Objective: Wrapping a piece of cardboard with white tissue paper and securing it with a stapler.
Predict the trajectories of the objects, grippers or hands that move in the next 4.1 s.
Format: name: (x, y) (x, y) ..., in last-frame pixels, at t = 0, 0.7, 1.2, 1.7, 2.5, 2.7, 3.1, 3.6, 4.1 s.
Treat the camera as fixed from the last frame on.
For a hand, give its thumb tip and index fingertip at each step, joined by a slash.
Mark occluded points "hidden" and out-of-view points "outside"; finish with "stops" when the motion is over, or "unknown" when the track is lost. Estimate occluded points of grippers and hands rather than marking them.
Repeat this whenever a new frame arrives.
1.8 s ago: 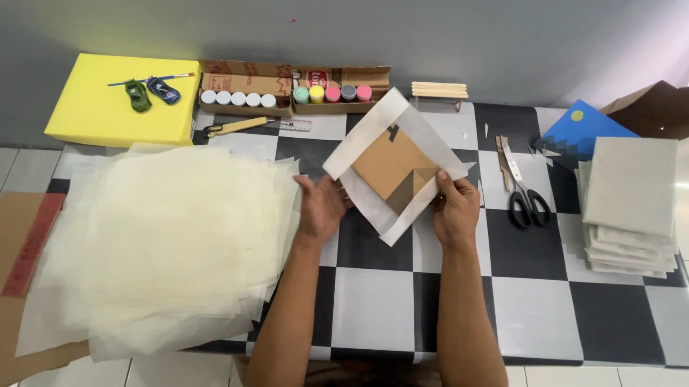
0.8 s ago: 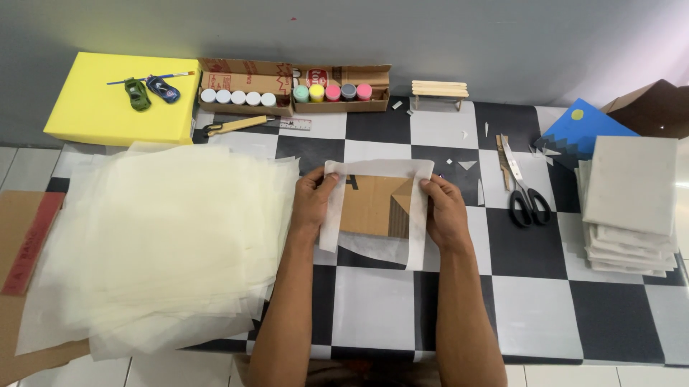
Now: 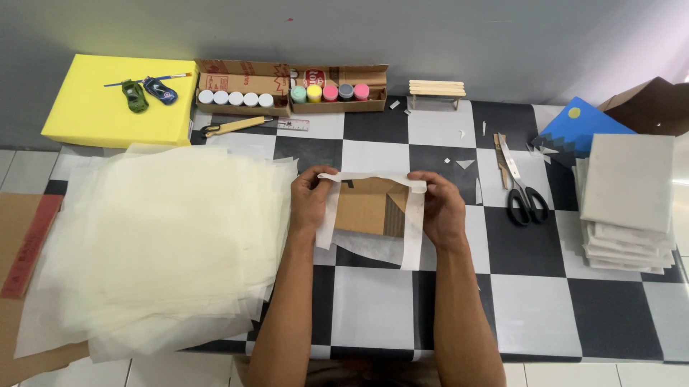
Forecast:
cardboard wrapped in white tissue paper: (370, 213) (367, 213) (381, 174) (350, 173) (382, 136) (371, 139) (378, 137) stops
left hand: (334, 177)/(336, 172) (330, 177)/(331, 174) (311, 167)/(305, 149) (397, 200)/(384, 188) (398, 195)/(392, 195) (378, 186)/(383, 194) (382, 185)/(383, 194) (387, 189)/(384, 187) (380, 189)/(381, 192)
right hand: (428, 185)/(410, 176) (413, 186)/(406, 176) (433, 171)/(433, 169) (401, 177)/(403, 172) (411, 176)/(416, 176) (395, 181)/(402, 180) (382, 185)/(392, 182) (382, 186)/(393, 182) (388, 187)/(389, 179)

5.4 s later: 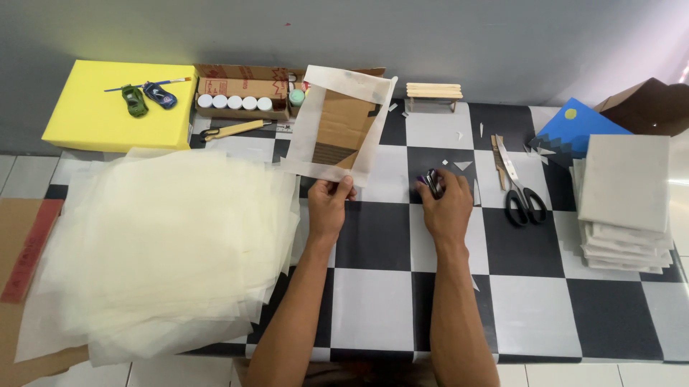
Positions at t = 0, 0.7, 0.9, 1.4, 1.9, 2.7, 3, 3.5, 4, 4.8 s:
cardboard wrapped in white tissue paper: (341, 127) (371, 134) (376, 135) (378, 138) (376, 136) (370, 134) (355, 129) (371, 139) (376, 149) (363, 141)
purple and silver stapler: (433, 185) (392, 197) (390, 197) (388, 198) (386, 197) (382, 200) (422, 186) (429, 192) (432, 198) (432, 198)
left hand: (352, 177)/(352, 184) (368, 186)/(367, 191) (370, 187)/(369, 193) (371, 189)/(370, 192) (369, 188)/(367, 190) (358, 182)/(358, 179) (347, 176)/(348, 174) (341, 175)/(346, 173) (337, 176)/(345, 173) (326, 184)/(347, 159)
right hand: (418, 186)/(438, 173) (373, 197)/(384, 186) (380, 198)/(386, 195) (379, 197)/(388, 210) (377, 195)/(384, 212) (363, 201)/(375, 195) (407, 183)/(426, 172) (413, 189)/(440, 170) (424, 178)/(438, 171) (412, 176)/(404, 180)

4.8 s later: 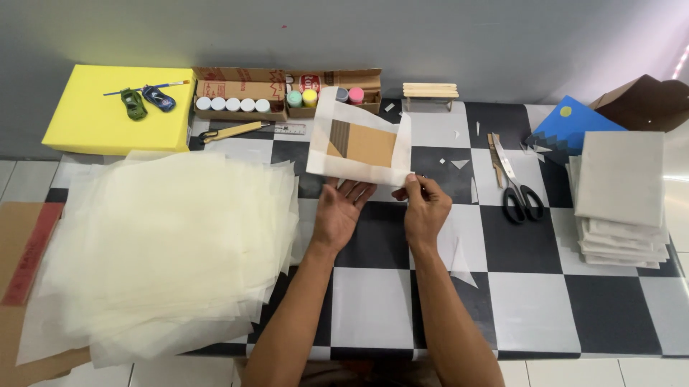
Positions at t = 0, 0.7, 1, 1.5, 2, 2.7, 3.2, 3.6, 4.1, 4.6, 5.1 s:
cardboard wrapped in white tissue paper: (361, 141) (330, 149) (333, 149) (325, 158) (325, 157) (336, 155) (312, 152) (306, 152) (309, 156) (332, 155) (335, 155)
purple and silver stapler: (425, 190) (425, 190) (425, 190) (425, 190) (425, 190) (425, 190) (426, 191) (422, 189) (386, 192) (381, 197) (381, 198)
left hand: (324, 184)/(345, 159) (373, 186)/(371, 178) (374, 187)/(369, 178) (372, 184)/(363, 179) (371, 184)/(361, 176) (374, 188)/(363, 182) (354, 176)/(343, 168) (349, 174)/(336, 166) (352, 179)/(341, 172) (371, 185)/(358, 173) (373, 190)/(356, 174)
right hand: (410, 175)/(402, 179) (374, 184)/(374, 188) (379, 184)/(381, 188) (373, 186)/(373, 191) (370, 187)/(370, 188) (382, 184)/(380, 189) (418, 174)/(419, 173) (408, 193)/(430, 180) (368, 199)/(383, 177) (366, 198)/(374, 183) (371, 198)/(374, 200)

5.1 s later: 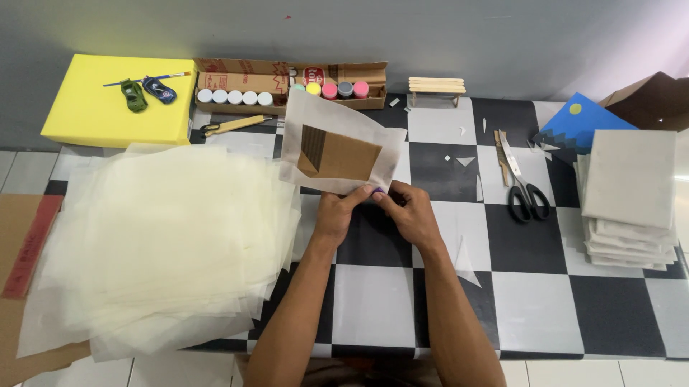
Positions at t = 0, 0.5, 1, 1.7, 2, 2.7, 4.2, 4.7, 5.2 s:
purple and silver stapler: (386, 196) (386, 196) (383, 196) (397, 186) (425, 181) (407, 182) (371, 189) (368, 190) (355, 198)
left hand: (377, 187)/(361, 170) (377, 188)/(361, 169) (377, 184)/(365, 169) (364, 180)/(349, 163) (366, 184)/(342, 163) (342, 191)/(320, 152) (364, 192)/(366, 186) (358, 192)/(363, 189) (330, 188)/(338, 176)
right hand: (375, 195)/(378, 196) (374, 195)/(383, 209) (371, 194)/(382, 211) (391, 190)/(389, 182) (405, 178)/(424, 159) (410, 177)/(407, 158) (377, 190)/(376, 181) (374, 193)/(374, 183) (388, 191)/(390, 176)

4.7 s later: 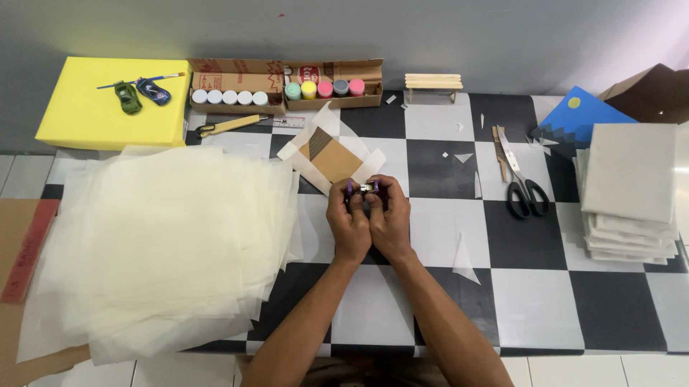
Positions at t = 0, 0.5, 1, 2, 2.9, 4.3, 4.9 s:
purple and silver stapler: (364, 189) (351, 197) (334, 191) (333, 200) (365, 209) (356, 203) (359, 208)
left hand: (354, 191)/(359, 188) (325, 187)/(334, 175) (301, 177)/(313, 164) (303, 171)/(317, 165) (357, 177)/(372, 165) (341, 175)/(357, 162) (344, 174)/(361, 161)
right hand: (370, 192)/(370, 182) (384, 190)/(386, 175) (369, 207)/(367, 200) (365, 217)/(359, 210) (363, 197)/(361, 174) (360, 202)/(359, 202) (387, 198)/(376, 187)

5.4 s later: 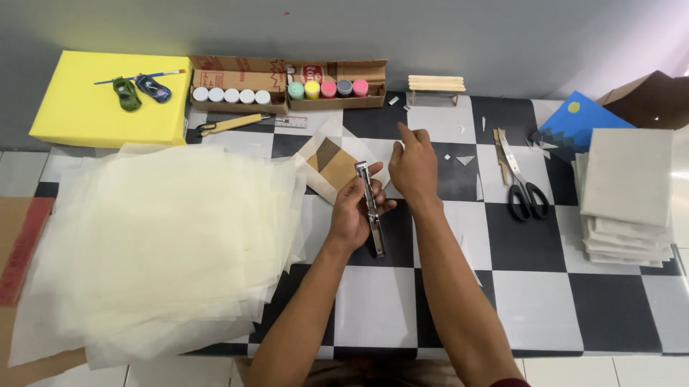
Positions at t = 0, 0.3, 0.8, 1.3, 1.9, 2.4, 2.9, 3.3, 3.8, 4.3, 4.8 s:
purple and silver stapler: (371, 210) (371, 208) (372, 209) (371, 209) (369, 206) (363, 202) (359, 198) (353, 189) (346, 182) (343, 181) (355, 197)
small strip of staples: (394, 101) (391, 110) (386, 123) (389, 118) (384, 136) (380, 169) hidden hidden hidden hidden hidden
left hand: (361, 176)/(378, 164) (359, 176)/(378, 163) (361, 175)/(380, 163) (361, 175)/(380, 163) (357, 173)/(376, 160) (346, 169)/(363, 156) (339, 168)/(353, 152) (339, 169)/(352, 153) (335, 169)/(347, 157) (332, 171)/(344, 159) (324, 171)/(336, 157)
right hand: (401, 144)/(402, 126) (386, 124)/(397, 100) (380, 127)/(388, 120) (389, 124)/(391, 117) (387, 141)/(383, 125) (388, 175)/(380, 155) (360, 187)/(357, 172) (358, 189)/(359, 181) (355, 189)/(354, 184) (349, 186)/(348, 183) (353, 197)/(357, 181)

